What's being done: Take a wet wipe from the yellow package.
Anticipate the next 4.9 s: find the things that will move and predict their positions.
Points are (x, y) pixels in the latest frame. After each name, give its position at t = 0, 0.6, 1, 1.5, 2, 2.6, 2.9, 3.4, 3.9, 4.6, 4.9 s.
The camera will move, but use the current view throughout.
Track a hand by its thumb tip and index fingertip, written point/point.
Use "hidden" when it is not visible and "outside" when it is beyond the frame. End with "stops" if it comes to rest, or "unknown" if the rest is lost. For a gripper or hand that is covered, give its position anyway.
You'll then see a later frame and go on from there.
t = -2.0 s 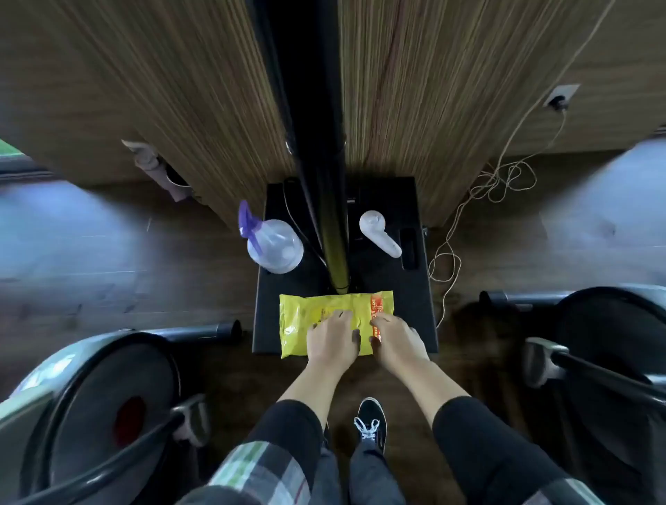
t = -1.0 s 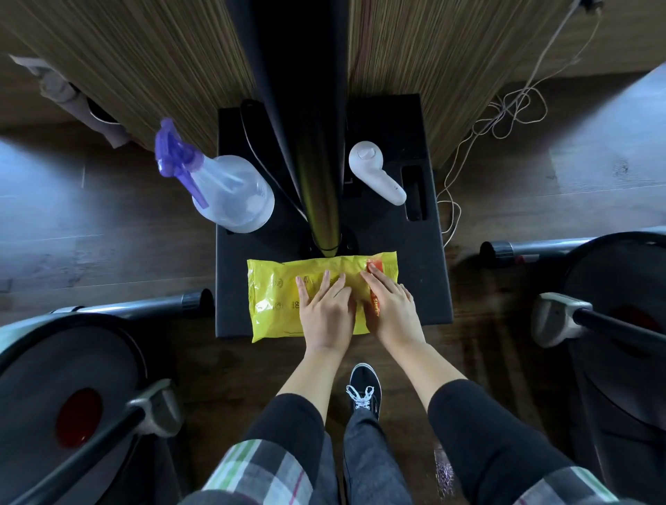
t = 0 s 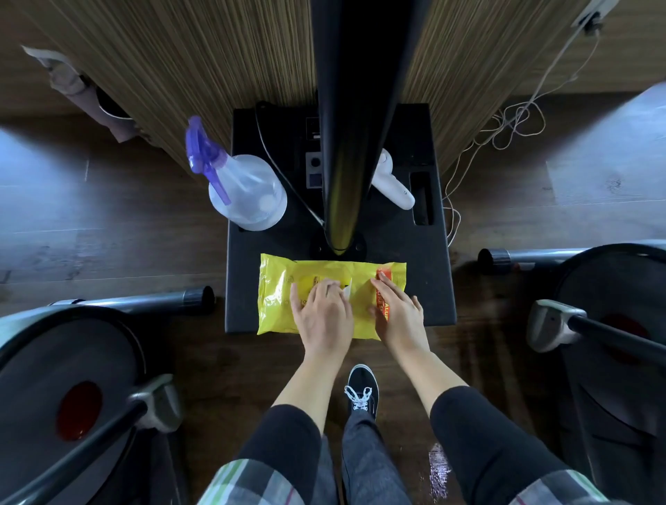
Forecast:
white wet wipe: hidden hidden hidden hidden (325, 304) (373, 290) (383, 293) (383, 291) (382, 286) (265, 311) (85, 306)
left hand: (339, 292)/(338, 292) (279, 293)/(278, 290) (274, 294)/(273, 293) (277, 296)/(275, 294) (279, 296)/(275, 295) (286, 292)/(286, 294) (354, 310)/(354, 306) (353, 321)/(359, 302) (351, 311)/(349, 291) (208, 358)/(192, 315) (13, 355)/(5, 316)
right hand: (374, 306)/(373, 277) (348, 305)/(336, 301) (337, 305)/(329, 310) (330, 301)/(335, 302) (336, 302)/(338, 306) (391, 299)/(391, 298) (390, 302)/(387, 298) (382, 297)/(389, 281) (381, 291)/(374, 291) (267, 314)/(260, 311) (93, 311)/(90, 311)

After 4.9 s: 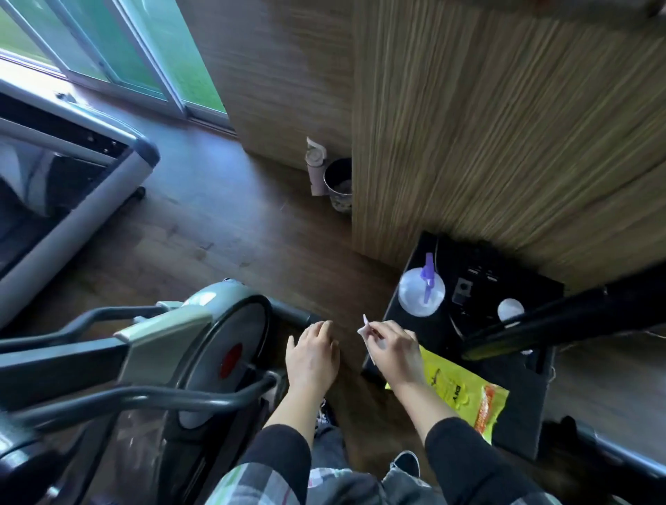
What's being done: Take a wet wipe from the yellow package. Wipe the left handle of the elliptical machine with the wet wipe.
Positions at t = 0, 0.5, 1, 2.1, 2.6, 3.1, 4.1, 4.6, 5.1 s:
white wet wipe: (365, 330) (311, 260) (288, 168) (76, 117) outside outside outside outside outside
left hand: (334, 337)/(328, 315) (284, 269)/(281, 260) (258, 170)/(254, 170) (69, 139)/(69, 145) outside outside outside outside outside
right hand: (366, 333)/(368, 334) (312, 254)/(313, 259) (286, 164)/(288, 169) (83, 119)/(87, 119) outside outside outside outside outside

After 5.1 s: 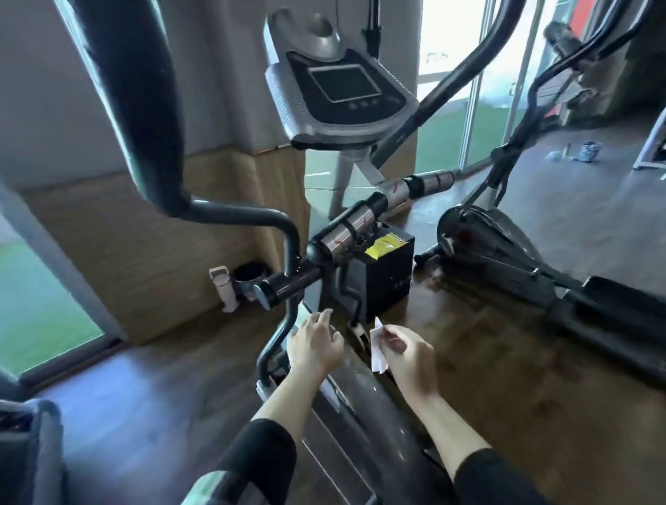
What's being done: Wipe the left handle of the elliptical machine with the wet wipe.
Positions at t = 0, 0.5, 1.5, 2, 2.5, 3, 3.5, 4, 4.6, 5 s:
white wet wipe: (378, 347) (245, 284) (191, 211) (182, 204) (185, 190) (187, 150) (182, 114) (177, 95) (175, 78) (160, 20)
left hand: (337, 329)/(329, 305) (216, 296)/(204, 274) (169, 188)/(117, 152) (146, 172)/(95, 131) (128, 146)/(73, 90) (109, 101)/(19, 18) (94, 71)/outside outside outside outside
right hand: (378, 335)/(381, 334) (251, 277)/(249, 269) (187, 191)/(187, 170) (188, 192)/(184, 170) (188, 172)/(186, 145) (189, 130)/(188, 106) (181, 82)/(181, 50) (170, 55)/(174, 24) (160, 18)/(163, 7) outside

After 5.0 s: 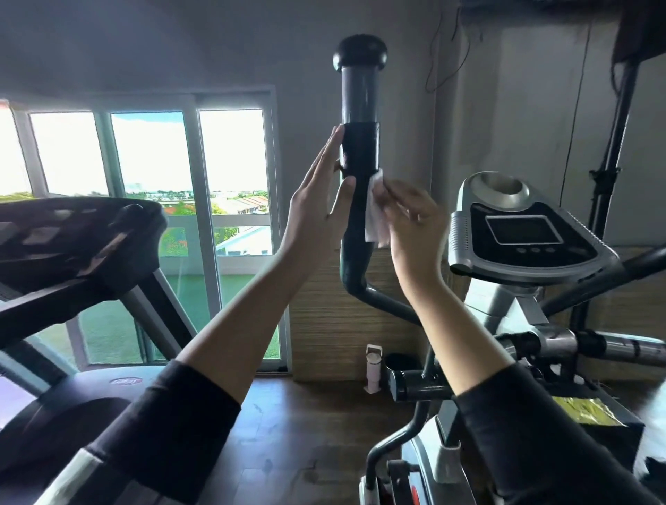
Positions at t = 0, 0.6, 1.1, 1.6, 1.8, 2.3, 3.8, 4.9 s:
white wet wipe: (376, 210) (369, 202) (368, 218) (366, 231) (363, 205) (363, 237) (349, 288) (346, 302)
left hand: (348, 176)/(335, 128) (346, 180)/(336, 128) (343, 194)/(335, 141) (342, 210)/(339, 156) (343, 216)/(338, 164) (342, 234)/(337, 193) (339, 272)/(345, 250) (339, 277)/(347, 259)
right hand: (376, 189)/(381, 182) (371, 183)/(378, 172) (371, 201)/(380, 191) (367, 220)/(379, 209) (366, 188)/(377, 179) (366, 225)/(376, 214) (360, 282)/(366, 277) (351, 298)/(362, 292)

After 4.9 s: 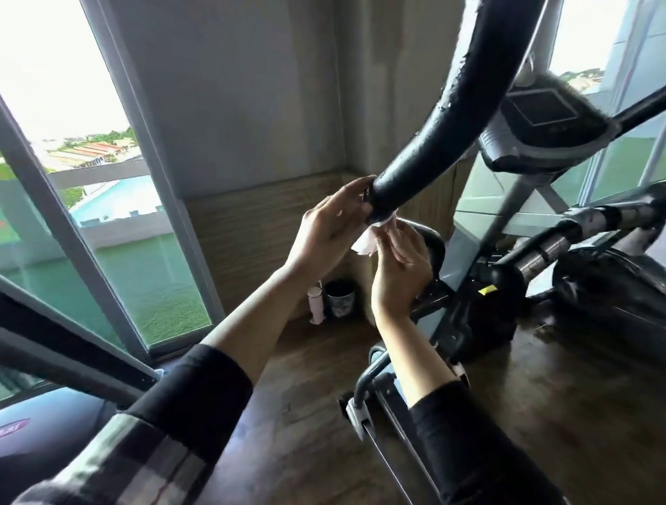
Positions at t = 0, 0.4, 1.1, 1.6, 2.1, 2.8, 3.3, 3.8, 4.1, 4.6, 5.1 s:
white wet wipe: (370, 238) (370, 230) (400, 204) (422, 177) (450, 137) (507, 4) outside outside outside outside outside
left hand: (367, 204)/(367, 176) (373, 197)/(378, 172) (385, 168)/(400, 141) (404, 145)/(423, 112) (413, 122)/(441, 77) (442, 30)/outside outside outside outside outside (456, 62)/outside
right hand: (377, 231)/(389, 219) (381, 221)/(388, 218) (406, 200)/(416, 196) (441, 163)/(454, 155) (475, 107)/(504, 79) outside outside outside outside outside outside

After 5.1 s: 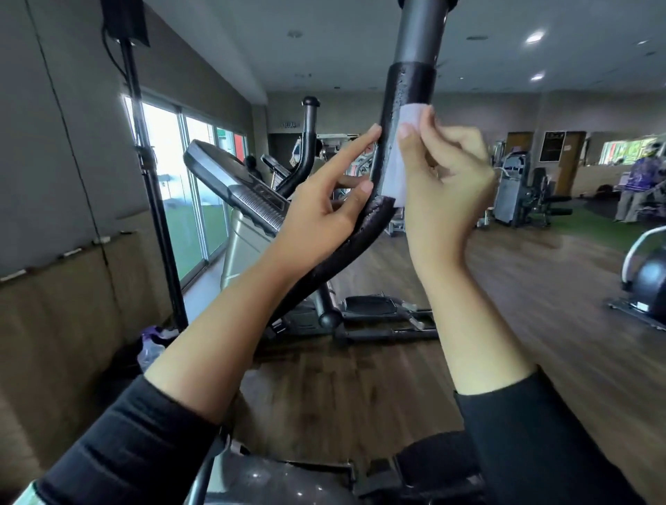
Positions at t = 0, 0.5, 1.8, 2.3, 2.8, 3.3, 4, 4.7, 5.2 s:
white wet wipe: (401, 154) (390, 190) (277, 314) (273, 313) (270, 312) (270, 294) (300, 273) (379, 189) (384, 137)
left hand: (367, 183)/(373, 132) (339, 220)/(361, 185) (264, 287)/(285, 262) unknown
right hand: (410, 128)/(425, 112) (401, 161)/(425, 145) (287, 296)/(308, 288) unknown

